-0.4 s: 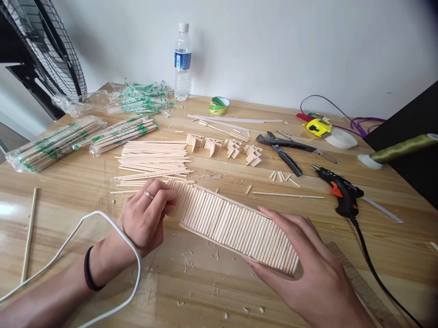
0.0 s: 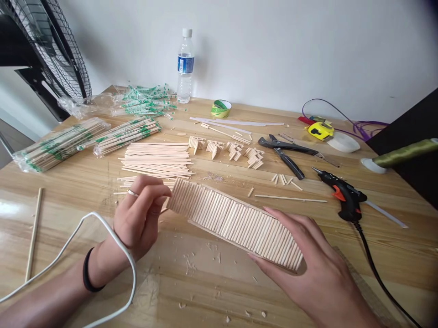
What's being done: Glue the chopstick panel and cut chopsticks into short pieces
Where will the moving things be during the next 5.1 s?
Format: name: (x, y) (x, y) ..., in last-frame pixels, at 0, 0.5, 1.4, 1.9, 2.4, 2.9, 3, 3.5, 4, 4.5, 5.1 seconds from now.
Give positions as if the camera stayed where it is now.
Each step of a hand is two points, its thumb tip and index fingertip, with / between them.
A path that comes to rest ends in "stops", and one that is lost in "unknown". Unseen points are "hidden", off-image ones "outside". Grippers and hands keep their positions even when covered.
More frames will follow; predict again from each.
glued chopstick panel: (234, 223) (239, 229) (234, 236) (231, 234) (231, 227) (226, 231) (227, 231) (220, 224) (222, 226) (225, 231) (215, 224)
left hand: (160, 195)/(172, 196) (184, 229)/(194, 190) (179, 235)/(193, 203) (179, 232)/(193, 200) (171, 222)/(186, 192) (170, 225)/(182, 194) (169, 224)/(180, 194) (168, 223)/(178, 193) (167, 224)/(179, 193) (168, 227)/(181, 194) (169, 222)/(181, 195)
right hand: (260, 242)/(264, 208) (268, 247)/(269, 211) (262, 252)/(259, 217) (258, 253)/(257, 214) (262, 252)/(276, 207) (256, 265)/(275, 211) (258, 267)/(277, 210) (303, 225)/(295, 208) (302, 225)/(293, 219) (307, 225)/(301, 234) (326, 211)/(301, 221)

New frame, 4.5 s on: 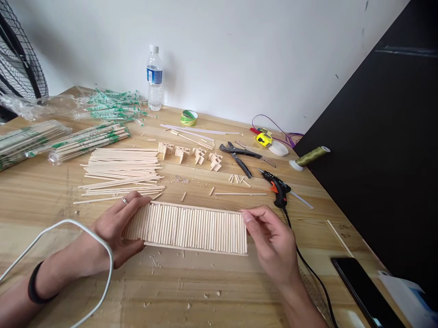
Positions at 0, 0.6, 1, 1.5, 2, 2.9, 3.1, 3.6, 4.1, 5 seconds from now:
glued chopstick panel: (186, 228) (180, 223) (184, 226) (187, 224) (192, 220) (191, 222) (190, 222) (194, 220) (193, 220) (191, 259)
left hand: (135, 232)/(148, 199) (136, 226)/(147, 199) (138, 231)/(152, 202) (139, 230)/(149, 200) (145, 236)/(154, 198) (148, 240)/(150, 208) (149, 240)/(151, 208) (148, 238)/(148, 207) (146, 239)/(149, 208) (147, 266)/(159, 238)
right hand: (244, 214)/(242, 222) (255, 201)/(243, 211) (268, 192)/(250, 211) (255, 204)/(232, 202) (247, 213)/(234, 197) (244, 215)/(238, 194) (239, 220)/(237, 194) (221, 234)/(241, 190) (223, 234)/(237, 193) (220, 235)/(213, 222)

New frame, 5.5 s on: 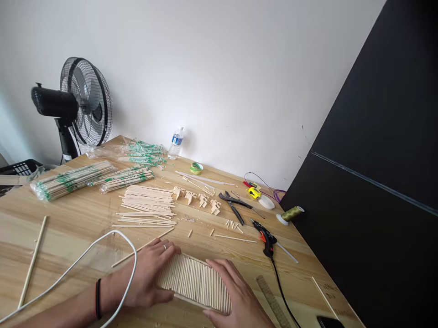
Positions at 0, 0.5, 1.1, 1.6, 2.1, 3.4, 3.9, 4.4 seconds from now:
glued chopstick panel: (194, 282) (227, 298) (223, 300) (217, 296) (218, 295) (185, 299) (165, 312) (143, 327)
single wooden chopstick: (142, 248) (161, 236) (182, 266) (180, 268) (176, 254) (182, 256) (182, 256) (161, 257)
left hand: (170, 297)/(181, 259) (158, 236)/(156, 239) (176, 260)/(173, 267) (178, 262)/(176, 271) (175, 251)/(172, 257) (187, 269)/(179, 280) unknown
right hand: (213, 312)/(205, 260) outside/(229, 278) outside/(222, 276) (233, 323)/(219, 274) (232, 323)/(220, 273) (217, 304)/(184, 278) (228, 292)/(217, 290) (181, 256)/(178, 257)

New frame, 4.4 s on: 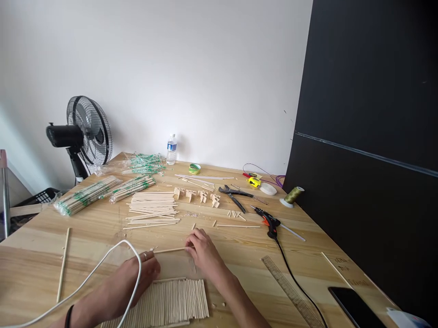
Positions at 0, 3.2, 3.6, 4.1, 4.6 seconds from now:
single wooden chopstick: (168, 250) (261, 292) (236, 265) (221, 251) (208, 239)
small bundle of chopsticks: hidden (211, 238) (191, 259) (188, 256) (179, 250)
left hand: (156, 269)/(155, 282) (207, 237)/(212, 243) (188, 262)/(187, 273) (185, 260)/(185, 271) (182, 257)/(180, 260)
right hand: (187, 248)/(184, 249) (246, 281)/(232, 272) (213, 263)/(206, 254) (200, 258)/(199, 258) (192, 247)/(189, 255)

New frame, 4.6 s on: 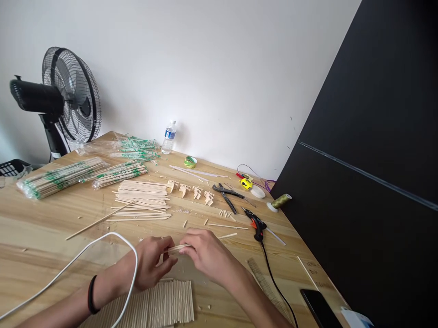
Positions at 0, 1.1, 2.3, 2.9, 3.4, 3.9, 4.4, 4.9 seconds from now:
black cutting pliers: (225, 194) (226, 188) (181, 225) (179, 220) (198, 231) (199, 244) (199, 243) (224, 228)
single wooden chopstick: (204, 242) (185, 216) (196, 212) (188, 204) (196, 218) (204, 215) (200, 214) (181, 214)
small bundle of chopsticks: (170, 250) (139, 230) (158, 230) (162, 222) (130, 241) (130, 241) (130, 241) hidden
left hand: (173, 257)/(169, 261) (157, 224)/(154, 235) (165, 228)/(161, 245) (166, 225)/(161, 241) (172, 230)/(175, 216) (201, 242)/(199, 236) (197, 233)/(198, 233) (165, 225)/(167, 231)
right hand: (184, 247)/(181, 255) (229, 192)/(230, 188) (188, 229)/(182, 219) (184, 228)/(185, 224) (199, 238)/(204, 240) (196, 244)/(197, 247) (196, 243)/(201, 244) (211, 231)/(209, 240)

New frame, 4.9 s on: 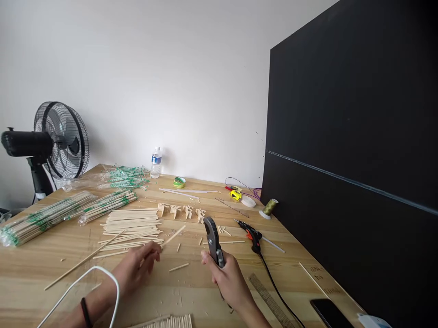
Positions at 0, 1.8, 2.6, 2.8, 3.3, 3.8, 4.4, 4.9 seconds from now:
black cutting pliers: (214, 244) (203, 242) (202, 243) (202, 244) (198, 248) (181, 260) (179, 256) (177, 253)
single wooden chopstick: (171, 238) (179, 256) (177, 258) (176, 260) (176, 260) (181, 248) (181, 242) (174, 245)
small bundle of chopsticks: hidden (161, 257) (161, 260) (162, 264) (160, 266) (157, 261) (161, 257) (115, 281)
left hand: (156, 252)/(158, 259) (159, 260)/(159, 265) (155, 264)/(159, 265) (155, 270)/(161, 272) (157, 267)/(157, 275) (155, 262)/(159, 268) (158, 263)/(160, 268) (159, 256)/(164, 234)
right hand: (202, 250)/(203, 262) (192, 251)/(190, 257) (190, 252)/(191, 261) (188, 253)/(189, 261) (186, 252)/(186, 252) (189, 269)/(183, 250) (186, 263)/(185, 264) (186, 262)/(187, 263)

